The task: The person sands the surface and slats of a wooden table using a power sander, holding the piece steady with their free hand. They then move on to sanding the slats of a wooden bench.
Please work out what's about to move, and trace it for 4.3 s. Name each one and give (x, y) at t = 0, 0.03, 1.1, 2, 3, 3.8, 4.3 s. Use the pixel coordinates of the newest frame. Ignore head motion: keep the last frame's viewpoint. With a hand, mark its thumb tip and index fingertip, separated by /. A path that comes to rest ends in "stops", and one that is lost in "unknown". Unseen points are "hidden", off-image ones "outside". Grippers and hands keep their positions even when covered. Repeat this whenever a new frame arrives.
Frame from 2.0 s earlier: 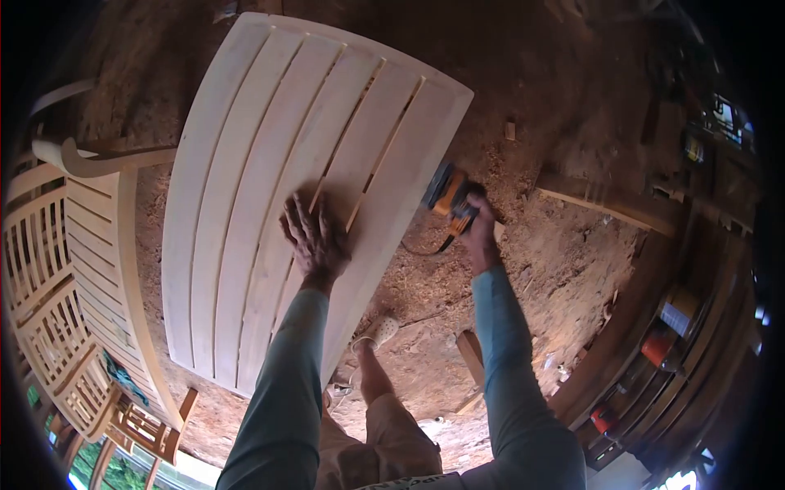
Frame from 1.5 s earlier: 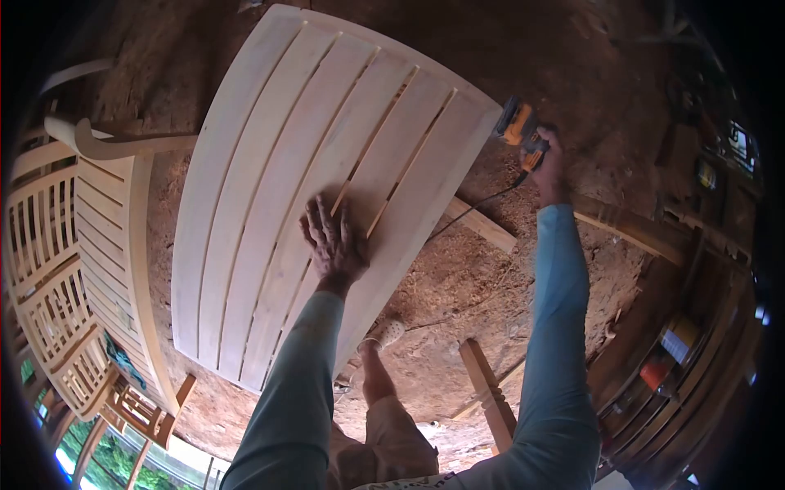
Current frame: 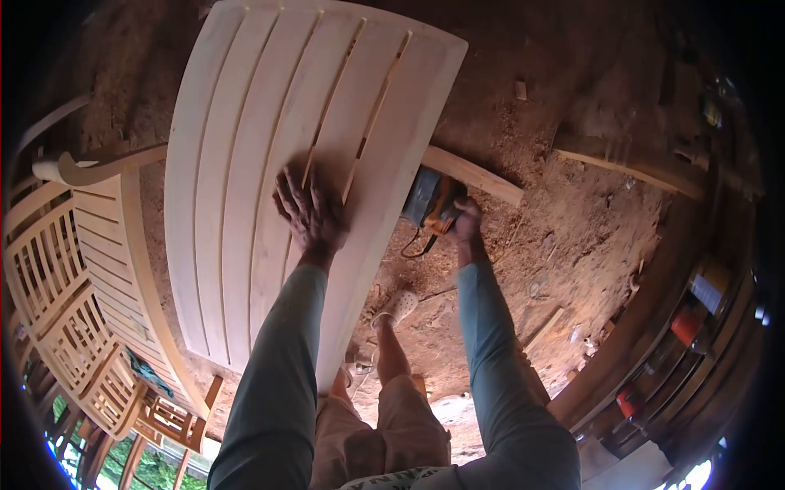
orange and black power sander: (434, 201) (440, 192) (486, 73) (408, 66) (305, 39) (234, 257) (240, 190)
right hand: (459, 196)/(442, 184) (463, 188)/(446, 176) (496, 70)/(513, 57) (416, 77)/(422, 33) (292, 40)/(293, 6) (243, 274)/(217, 242) (243, 207)/(225, 165)

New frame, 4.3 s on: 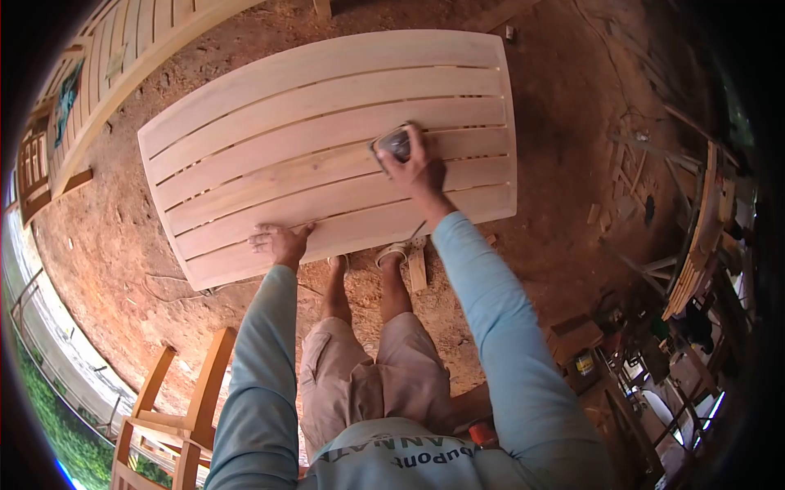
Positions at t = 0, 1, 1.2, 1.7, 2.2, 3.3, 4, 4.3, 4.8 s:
orange and black power sander: (394, 146) (467, 140) (421, 125) (320, 133) (440, 110) (467, 149) (440, 187) (382, 209) (453, 201)
right hand: (382, 152)/(408, 126) (468, 131)/(495, 128) (416, 116)/(448, 107) (312, 143)/(331, 111) (437, 99)/(470, 91) (465, 143)/(489, 132) (437, 185)/(466, 173) (378, 225)/(389, 197) (455, 213)/(463, 191)

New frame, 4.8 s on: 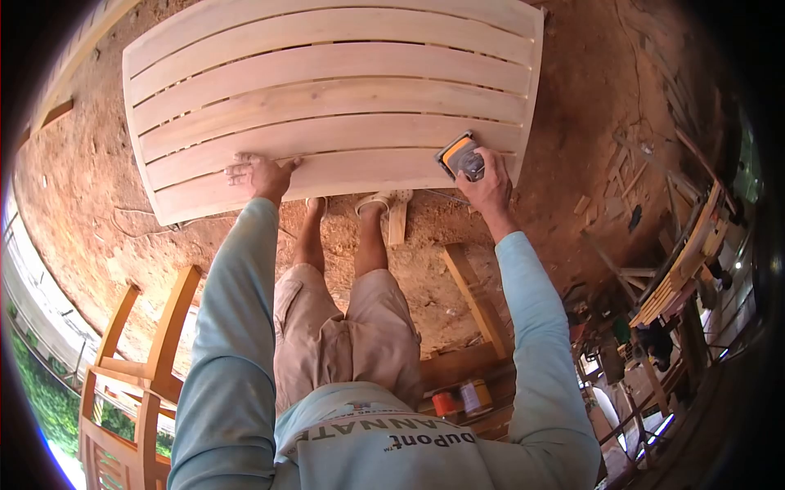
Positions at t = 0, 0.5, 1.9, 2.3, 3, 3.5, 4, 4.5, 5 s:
orange and black power sander: (462, 158) (373, 153) (412, 182) (500, 177) (479, 182) (530, 152) (534, 115) (513, 189) (523, 156)
right hand: (461, 171)/(476, 150) (370, 174)/(379, 145) (403, 200)/(425, 177) (501, 179)/(524, 172) (477, 184)/(507, 183) (534, 149)/(558, 156) (536, 111)/(558, 109) (512, 194)/(536, 188) (521, 164)/(545, 154)

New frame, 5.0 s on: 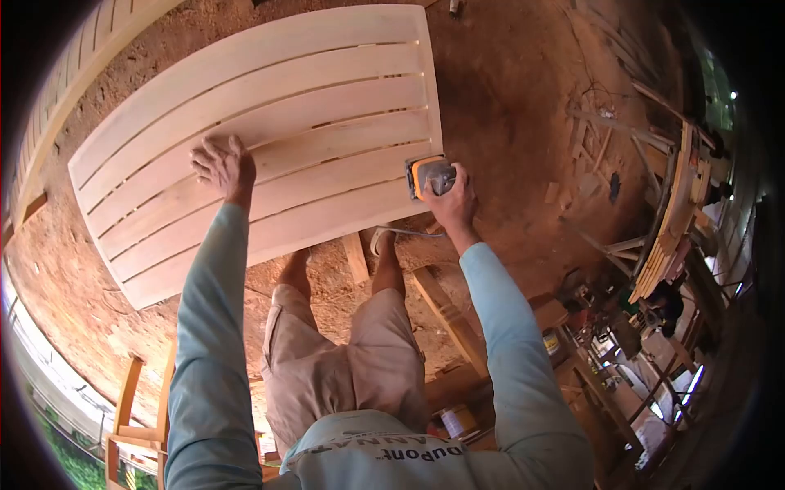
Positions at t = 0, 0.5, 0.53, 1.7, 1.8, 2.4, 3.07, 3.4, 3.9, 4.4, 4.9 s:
orange and black power sander: (430, 176) (431, 158) (429, 160) (438, 175) (442, 167) (435, 140) (432, 145) (437, 130) (449, 122) (452, 121) (447, 113)
right hand: (430, 185)/(455, 166) (433, 171)/(451, 144) (433, 174)/(451, 147) (438, 190)/(455, 163) (443, 180)/(461, 153) (436, 151)/(454, 124) (435, 156)/(449, 127) (439, 142)/(457, 115) (448, 126)/(473, 109) (453, 124)/(479, 111) (447, 115)/(474, 99)

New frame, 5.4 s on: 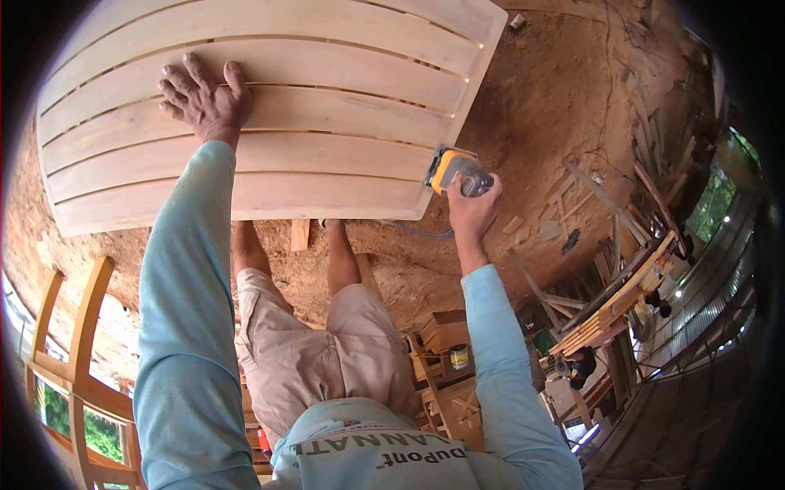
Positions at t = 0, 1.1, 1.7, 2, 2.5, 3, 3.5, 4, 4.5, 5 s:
orange and black power sander: (457, 173) (495, 80) (475, 131) (490, 107) (503, 66) (473, 86) (468, 80) stops
right hand: (456, 178)/(492, 174) (498, 78)/(535, 82) (475, 132)/(512, 130) (493, 105)/(528, 109) (506, 60)/(541, 69) (472, 93)/(505, 72) (472, 94)/(498, 65) (469, 93)/(496, 62) (467, 93)/(496, 63) (467, 97)/(493, 67)

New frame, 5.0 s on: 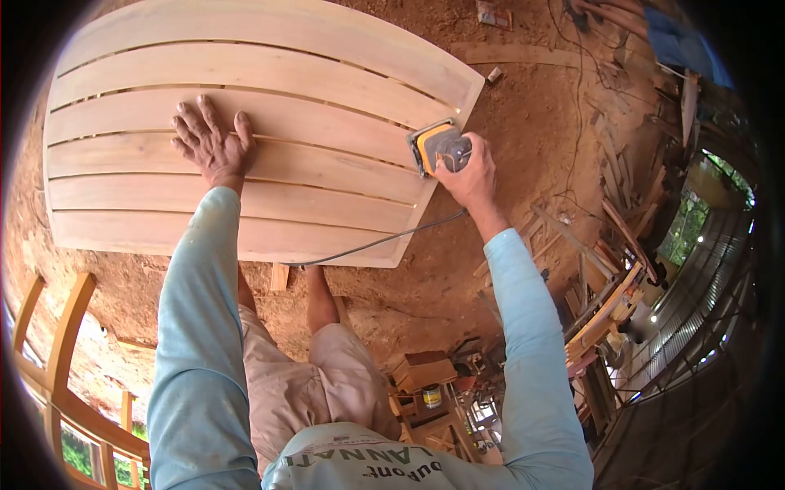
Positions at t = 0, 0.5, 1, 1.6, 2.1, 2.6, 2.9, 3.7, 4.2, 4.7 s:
orange and black power sander: (438, 147) (447, 144) (449, 129) (462, 123) (466, 116) (473, 107) (475, 76) (478, 79) (454, 145) (416, 233)
right hand: (441, 161)/(465, 135) (448, 155)/(475, 131) (452, 137)/(479, 115) (462, 129)/(489, 110) (465, 120)/(494, 103) (474, 105)/(506, 98) (477, 72)/(508, 69) (480, 74)/(513, 72) (451, 147)/(486, 140) (410, 242)/(442, 234)

